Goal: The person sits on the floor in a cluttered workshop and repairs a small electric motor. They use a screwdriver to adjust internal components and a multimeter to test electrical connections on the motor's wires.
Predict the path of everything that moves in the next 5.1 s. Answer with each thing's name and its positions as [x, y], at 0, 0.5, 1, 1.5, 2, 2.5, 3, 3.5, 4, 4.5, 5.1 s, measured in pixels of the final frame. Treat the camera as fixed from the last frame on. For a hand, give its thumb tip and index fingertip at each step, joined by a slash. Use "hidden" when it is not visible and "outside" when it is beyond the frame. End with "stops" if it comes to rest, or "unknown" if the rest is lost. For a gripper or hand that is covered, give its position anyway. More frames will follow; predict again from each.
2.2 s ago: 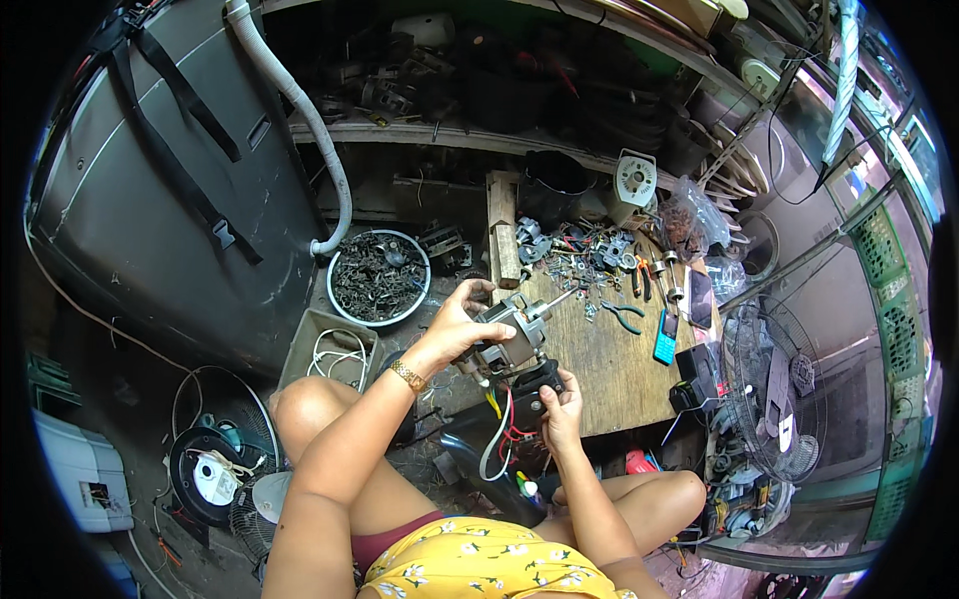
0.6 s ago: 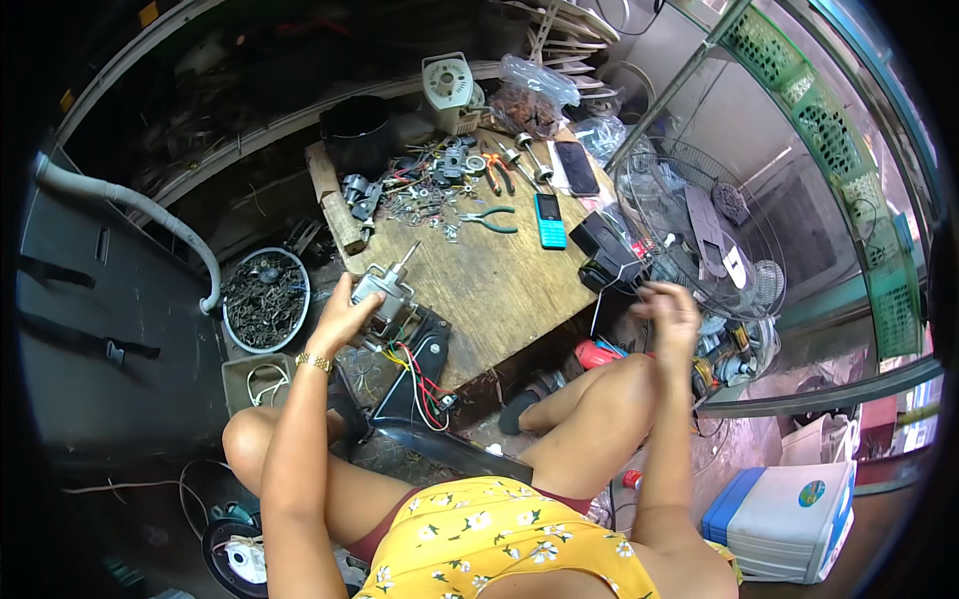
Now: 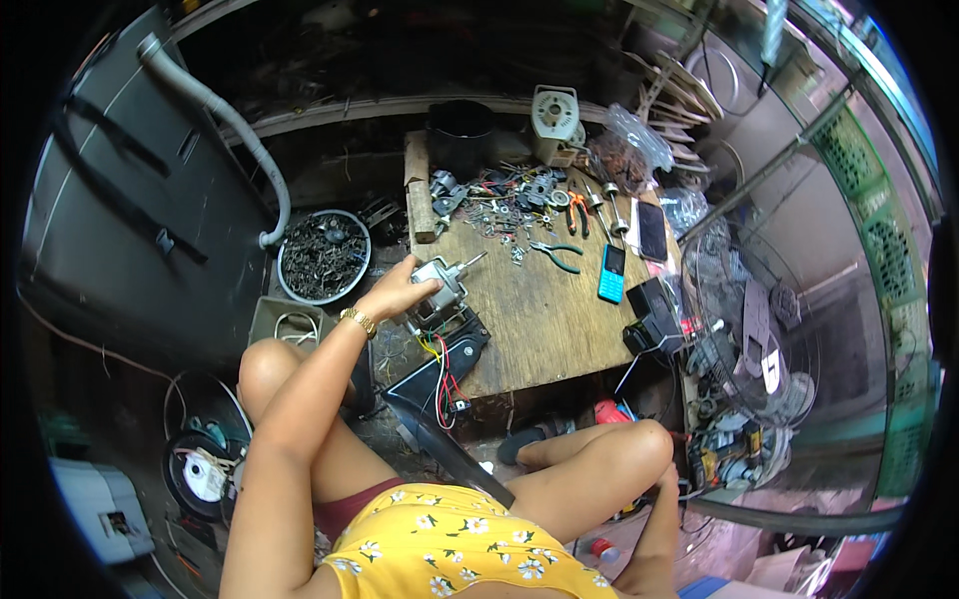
long blue-handled screwdriver: hidden [761, 456] [626, 318] [602, 304] [601, 307] [608, 310] [628, 281] [621, 295] [620, 290] [619, 301] [612, 302]
left hand: [431, 286]/[412, 270] [444, 284]/[425, 263] [450, 284]/[433, 257] stops
right hand: [646, 454]/[656, 449] [816, 444]/[818, 439] [818, 314]/[781, 266] [763, 282]/[725, 241] [765, 286]/[727, 249] [772, 289]/[736, 249] [759, 222]/[746, 207] [751, 244]/[745, 214] [765, 213]/[738, 199] [755, 252]/[739, 213] [779, 270]/[757, 238]

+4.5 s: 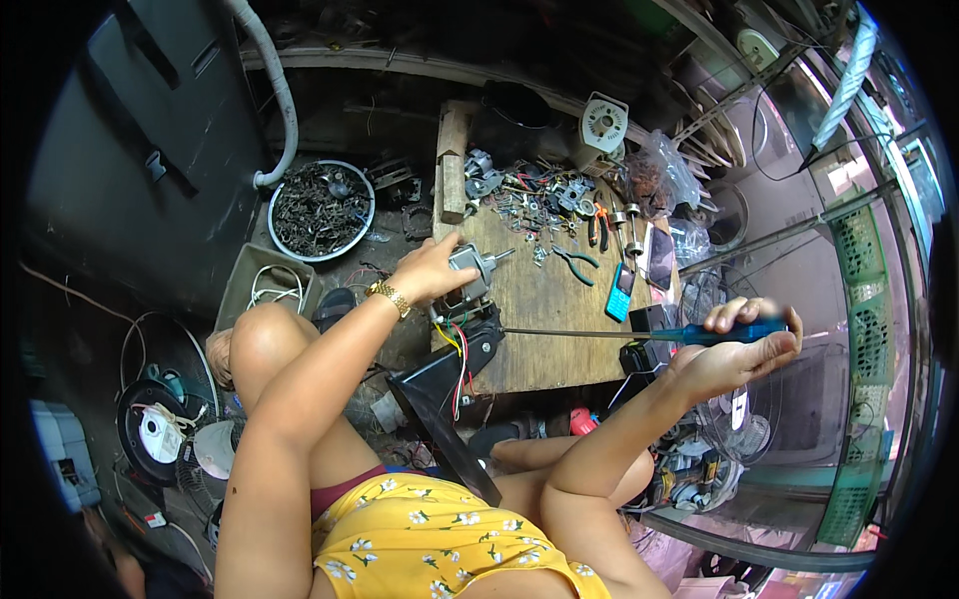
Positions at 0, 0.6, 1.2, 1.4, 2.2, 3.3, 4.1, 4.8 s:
small electric motor with wires: [466, 277] [463, 277] [445, 276] [468, 279] [464, 281] [461, 283] [552, 292] [498, 253]
black plastic fan stand: [429, 403] [429, 403] [429, 403] [429, 403] [437, 404] [458, 419] [479, 425] [450, 413]
long blue-handled screwdriver: [655, 334] [656, 337] [671, 516] [623, 479] [618, 432] stops
left hand: [475, 275]/[457, 240] [474, 272]/[458, 245] [460, 269]/[459, 236] [471, 276]/[475, 230] [458, 305]/[469, 214] [465, 280]/[456, 200] [515, 370]/[514, 261] [498, 294]/[471, 255]
right hand: [798, 334]/[790, 296] [812, 354]/[801, 323] [726, 555]/[720, 549] [656, 529]/[650, 522] [492, 365]/[489, 341] [504, 356]/[500, 339] [555, 367]/[502, 350] [496, 346]/[463, 329]

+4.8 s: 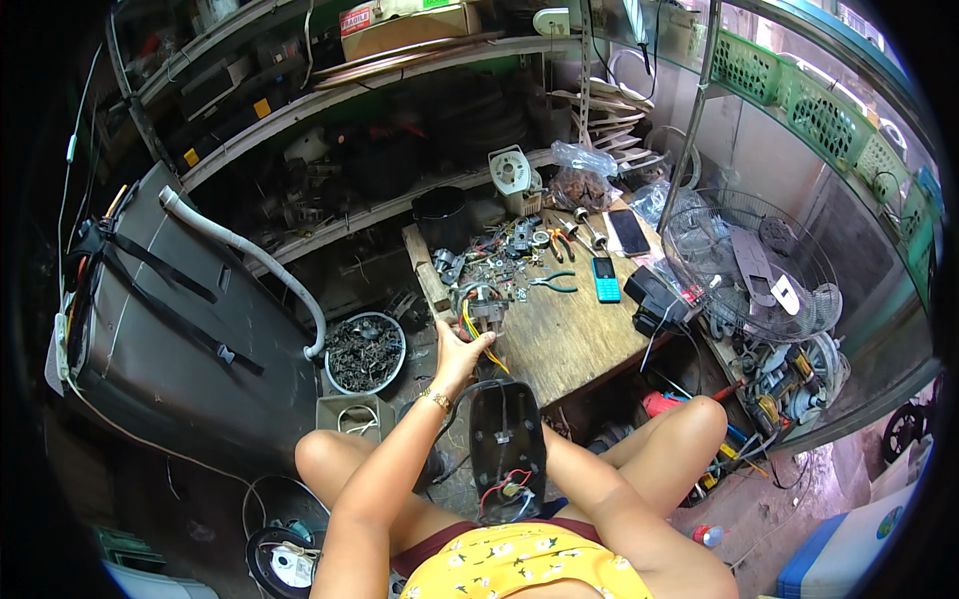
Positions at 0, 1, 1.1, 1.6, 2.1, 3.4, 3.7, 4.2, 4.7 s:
small electric motor with wires: [479, 310] [519, 329] [522, 334] [522, 332] [521, 329] [513, 336] [519, 325] stops
left hand: [494, 337]/[465, 322] [542, 321]/[541, 304] [544, 319]/[541, 303] [527, 345]/[527, 323] [474, 370]/[474, 375] [465, 333]/[458, 308] [512, 371]/[503, 338] [512, 386]/[526, 366] [528, 381]/[532, 359]
right hand: [517, 375]/[486, 376] [628, 375]/[627, 352] [622, 344]/[619, 321] [545, 339]/[531, 308] [551, 332]/[546, 323] [484, 317]/[482, 311] [555, 253]/[549, 260] [581, 272]/[576, 279] [574, 277]/[570, 271]

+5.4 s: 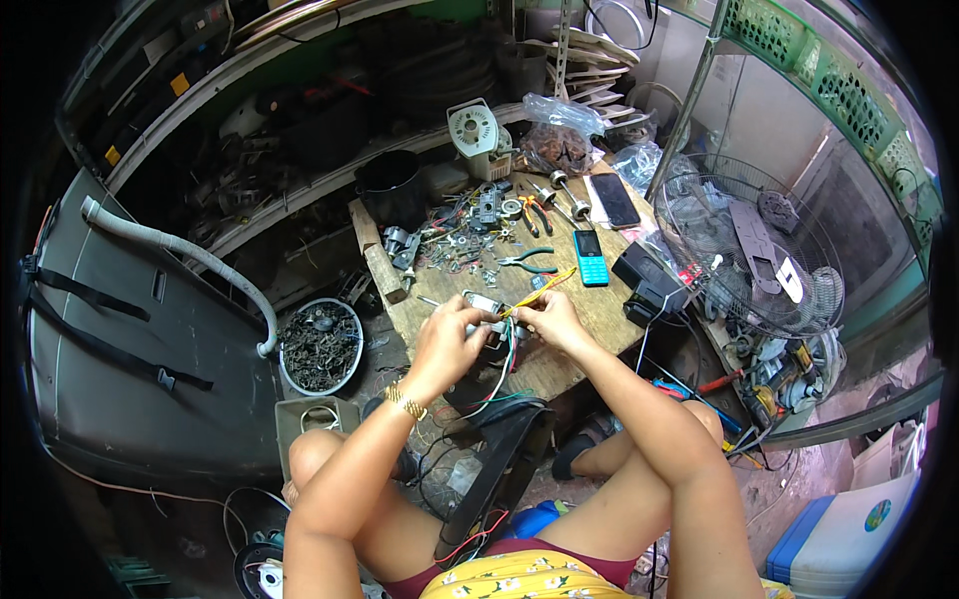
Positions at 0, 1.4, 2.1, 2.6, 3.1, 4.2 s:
left hand: [489, 334]/[496, 322] [501, 317]/[510, 312] [507, 318]/[510, 307] [527, 304]/[524, 290] [524, 263]/[521, 275] [505, 328]/[511, 320]
right hand: [511, 310]/[517, 312] [522, 328]/[519, 324] [521, 325]/[517, 327] [519, 328]/[518, 326] [520, 330]/[519, 330] [509, 347]/[504, 334]

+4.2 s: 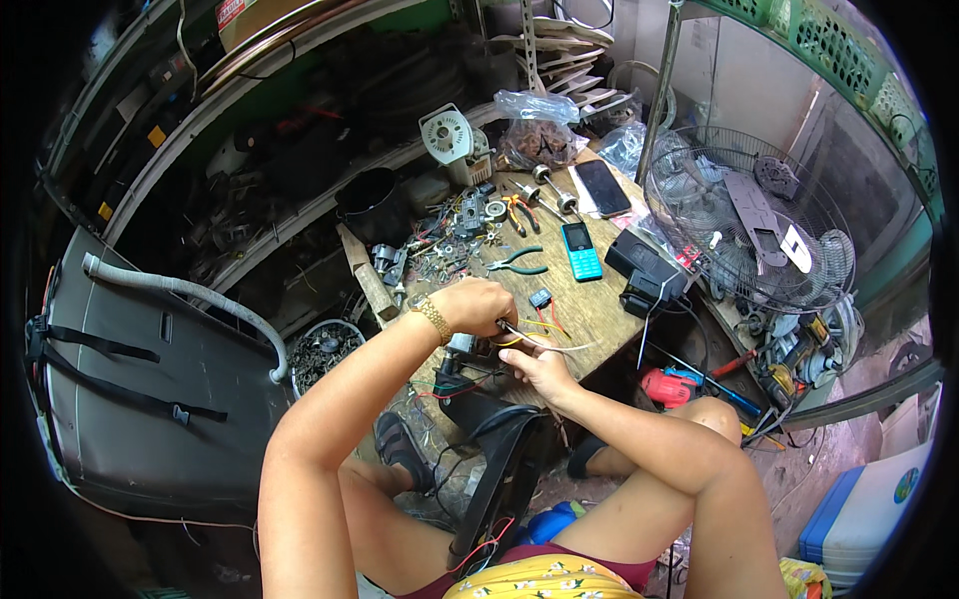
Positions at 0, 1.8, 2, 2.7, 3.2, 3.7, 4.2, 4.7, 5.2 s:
small electric motor with wires: [470, 346] [481, 338] [480, 339] [477, 341] [467, 343] [456, 336] [453, 349] [448, 345] [463, 354]
left hand: [498, 334]/[503, 326] [234, 290]/[249, 265] [240, 376]/[249, 351] [212, 430]/[190, 408] [412, 372]/[412, 380] [437, 369]/[438, 377] [391, 353]/[382, 309] [413, 327]/[430, 311] [433, 333]/[448, 342]
right hand: [501, 354]/[497, 341] [547, 270]/[549, 262] [555, 281]/[563, 286] [429, 447]/[423, 438] [490, 350]/[478, 339] [459, 363]/[449, 347] [456, 334]/[459, 337] [452, 340]/[455, 345] [450, 328]/[448, 317]

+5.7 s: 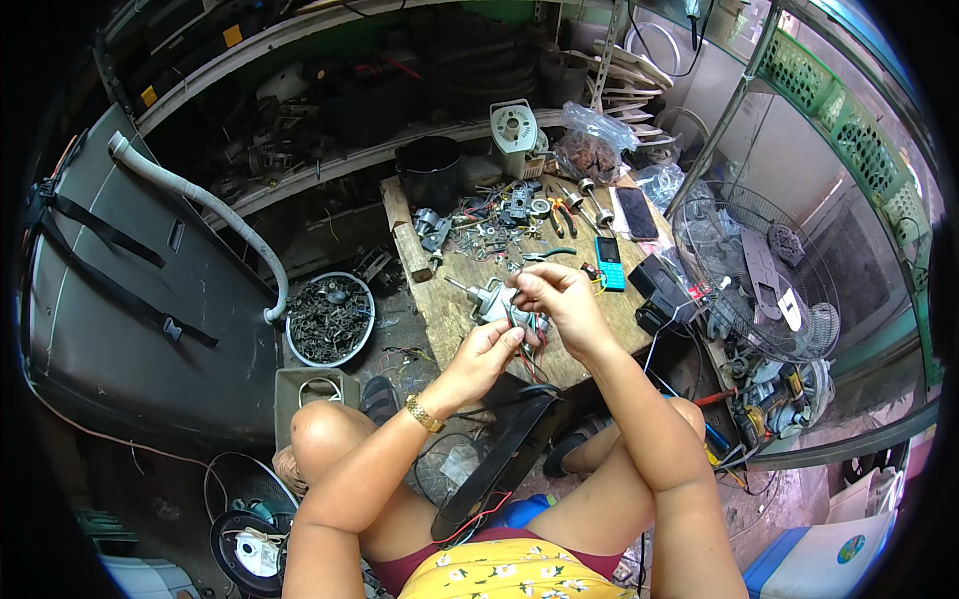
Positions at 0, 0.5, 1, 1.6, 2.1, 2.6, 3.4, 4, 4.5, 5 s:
left hand: [525, 330]/[533, 345] [502, 312]/[514, 329] [519, 327]/[528, 344] [462, 301]/[477, 303] [462, 330]/[474, 322] [452, 348]/[473, 342] [458, 350]/[475, 338] [477, 351]/[480, 342] [485, 340]/[482, 338] [479, 340]/[493, 333]
right hand: [521, 276]/[512, 278] [510, 291]/[500, 290] [502, 297]/[500, 295] [499, 312]/[499, 305] [524, 334]/[524, 335] [524, 340]/[522, 337] [505, 338]/[504, 335] [502, 331]/[503, 325] [503, 335]/[510, 336] [506, 331]/[511, 330]

